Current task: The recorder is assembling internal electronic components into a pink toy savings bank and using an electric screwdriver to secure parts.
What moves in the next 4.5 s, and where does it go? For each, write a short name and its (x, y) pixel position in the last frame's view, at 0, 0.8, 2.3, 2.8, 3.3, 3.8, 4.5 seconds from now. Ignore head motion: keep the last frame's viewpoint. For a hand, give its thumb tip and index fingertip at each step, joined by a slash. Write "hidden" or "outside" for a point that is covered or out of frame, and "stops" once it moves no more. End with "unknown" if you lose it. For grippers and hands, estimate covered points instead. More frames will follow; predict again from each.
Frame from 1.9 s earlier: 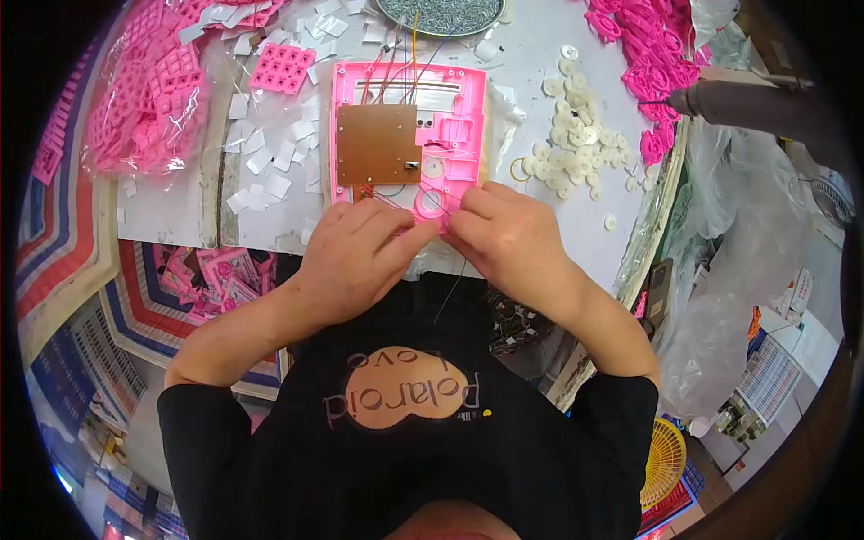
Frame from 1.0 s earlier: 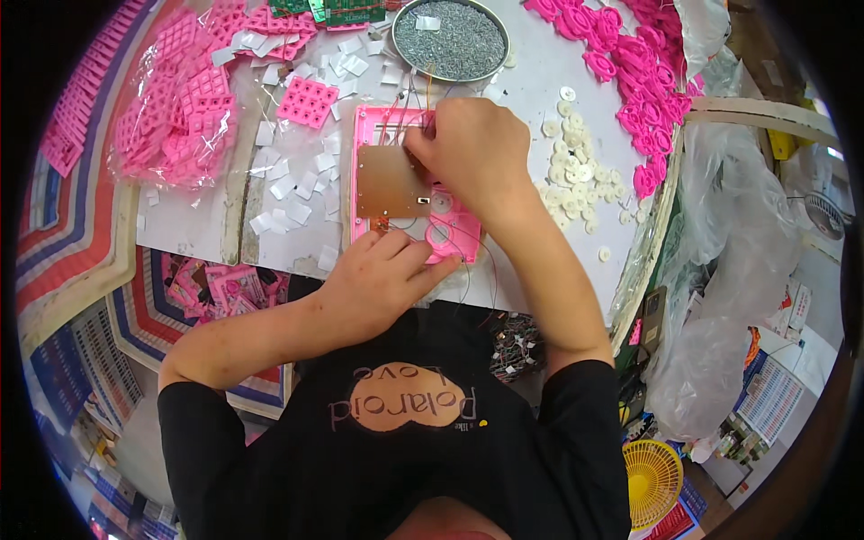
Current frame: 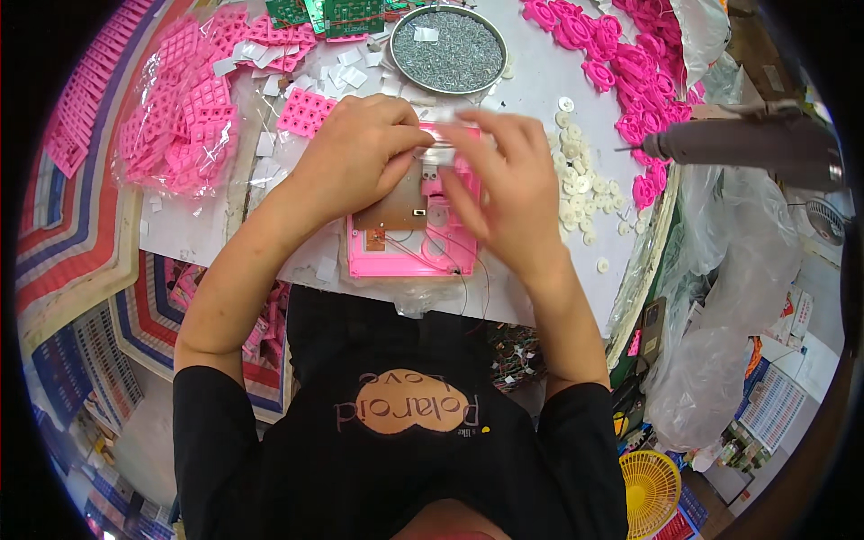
left hand: (409, 153)/(423, 138) (405, 146)/(403, 138) (420, 150)/(412, 143) (418, 159)/(423, 149) (431, 114)/(428, 91) (399, 143)/(392, 135) (398, 170)/(402, 156)
right hand: (443, 177)/(437, 151) (442, 160)/(444, 148) (445, 174)/(448, 162) (443, 207)/(436, 190) (441, 204)/(431, 170) (415, 149)/(421, 130) (440, 187)/(417, 137)

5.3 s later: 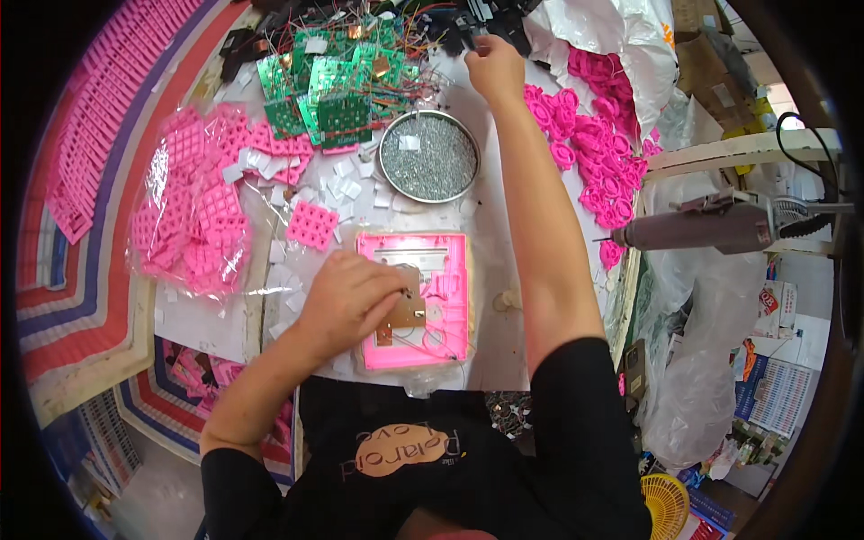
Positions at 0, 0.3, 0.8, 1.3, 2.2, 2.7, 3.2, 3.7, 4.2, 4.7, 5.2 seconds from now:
black plastic feeder mechanism: hidden (487, 33) (458, 145) (412, 343) (429, 311) (420, 314) (407, 304) (408, 315) (392, 315) (390, 315) (414, 299)
left hand: (393, 297)/(401, 283) (393, 288)/(398, 274) (376, 269)/(371, 259) (369, 275)/(368, 265) (366, 277)/(367, 267) (379, 287)/(382, 279) (387, 292)/(407, 281) (375, 311)/(389, 293) (390, 293)/(389, 283) (397, 293)/(392, 288) (415, 166)/(417, 159)
right hand: (464, 51)/(476, 41) (473, 37)/(482, 31) (418, 335)/(385, 309) (434, 363)/(419, 325) (436, 284)/(445, 263) (446, 327)/(428, 289) (433, 318)/(417, 279) (427, 333)/(408, 298) (421, 323)/(407, 302) (430, 320)/(412, 295) (437, 321)/(431, 273)

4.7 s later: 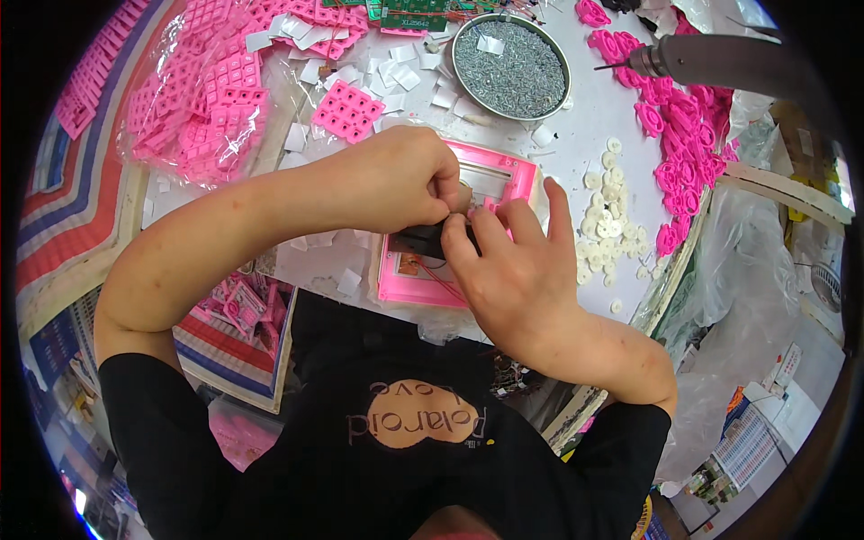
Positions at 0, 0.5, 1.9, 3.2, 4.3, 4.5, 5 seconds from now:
black plastic feeder mechanism: (427, 239) (462, 227) (464, 222) (443, 228) (469, 164) (462, 165) (473, 167)
grey electric screwdriver: (722, 62) (722, 62) (711, 336) (657, 311) (818, 162) (818, 162) (731, 216)
left hand: (441, 214)/(435, 207) (496, 74)/(499, 68) (443, 258)/(447, 213) (435, 254)/(439, 210) (442, 228)/(447, 156) (439, 230)/(447, 160) (508, 73)/(507, 75)
right hand: (473, 257)/(461, 221) (482, 260)/(495, 201) (641, 391)/(664, 293) (449, 302)/(463, 201) (502, 196)/(498, 149) (503, 198)/(485, 151) (759, 232)/(655, 16)

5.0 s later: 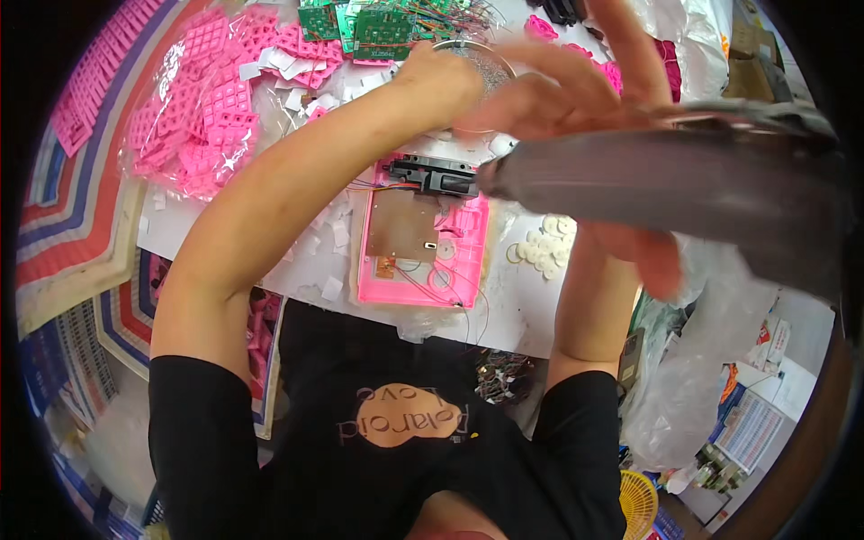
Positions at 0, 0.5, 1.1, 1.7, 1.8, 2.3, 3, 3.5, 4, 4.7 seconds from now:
black plastic feeder mechanism: (435, 177) (435, 177) (435, 177) (456, 185) (457, 183) (450, 190) hidden hidden hidden hidden
grey electric screwdriver: (668, 182) (705, 143) (665, 267) (665, 208) (649, 181) (603, 126) (718, 120) stops
dark pink plastic knob: hidden hidden hidden hidden hidden hidden (592, 207) (447, 242) (445, 250) (453, 255)
left hand: (467, 94)/(467, 95) (481, 149)/(472, 141) (458, 233)/(458, 225) (456, 202)/(458, 184) (453, 201)/(457, 182) (447, 199)/(463, 170) (266, 325)/(270, 283) (408, 320)/(440, 275) unknown
right hand: (655, 159)/(559, 24) (619, 140)/(628, 56) (584, 261)/(610, 151) (547, 167)/(573, 111) (525, 145)/(544, 106) (462, 139)/(478, 117) (599, 195)/(600, 193) (457, 240)/(465, 234) (461, 242)/(466, 230) (470, 243)/(474, 241)

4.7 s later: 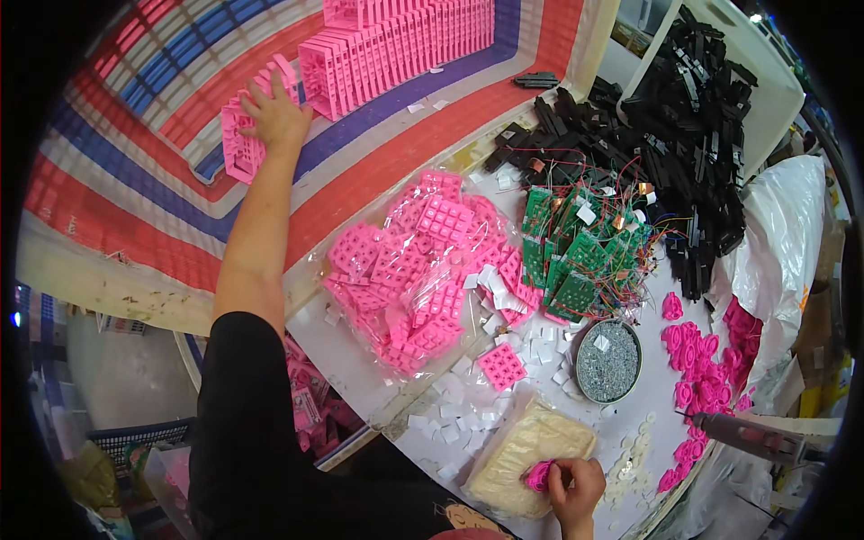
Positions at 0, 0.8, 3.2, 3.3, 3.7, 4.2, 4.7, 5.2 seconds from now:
stack of pink plastic panels: (259, 121) (263, 121) (379, 255) stops
pink toy bank front panel: hidden hidden hidden (265, 150) (502, 428) (513, 434) (539, 469) (526, 451)
printed Hello Kitty face card: hidden hidden hidden hidden hidden hidden outside (603, 464)
left hand: (308, 102)/(275, 70) (256, 78)/(230, 73) unknown
right hand: (554, 468)/(558, 469) (550, 467)/(555, 467) (565, 499)/(578, 493) (607, 503)/(618, 496) outside outside outside/(648, 526) (593, 501)/(598, 474)

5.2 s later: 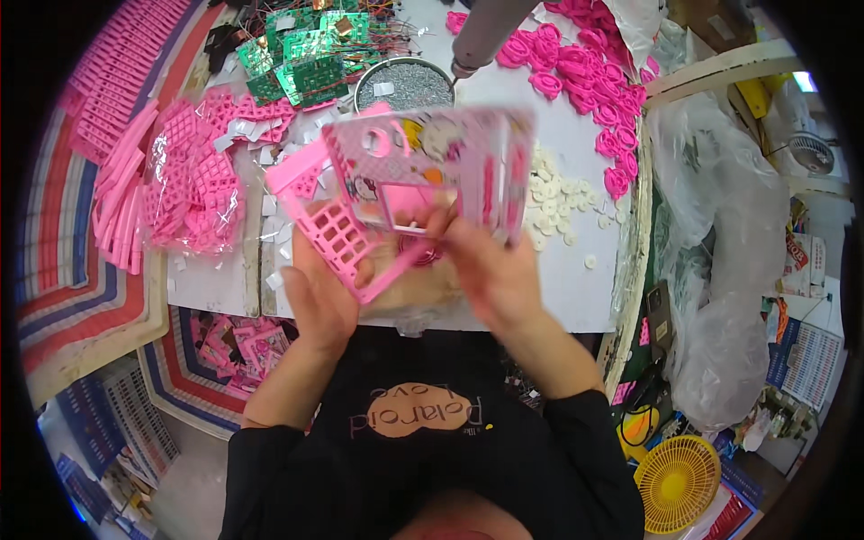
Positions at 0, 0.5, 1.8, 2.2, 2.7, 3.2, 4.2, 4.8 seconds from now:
pink toy bank front panel: (344, 223) (371, 181) (399, 224) (389, 230) (362, 212) (374, 204) (404, 247) (400, 233)
printed Hello Kitty face card: (432, 173) (346, 208) (364, 238) (376, 243) (355, 227) (367, 217) hidden hidden
left hand: (269, 257)/(330, 194) (314, 243)/(310, 197) (389, 257)/(301, 173) (389, 244)/(307, 166) (270, 190)/(296, 176) (287, 214)/(319, 223) (338, 293)/(349, 260) (354, 288)/(363, 255)
right hand: (461, 222)/(448, 190) (445, 287)/(440, 222) (397, 289)/(395, 208) (406, 291)/(396, 198) (415, 297)/(397, 245) (418, 285)/(405, 254) (450, 252)/(432, 204) (433, 239)/(410, 192)

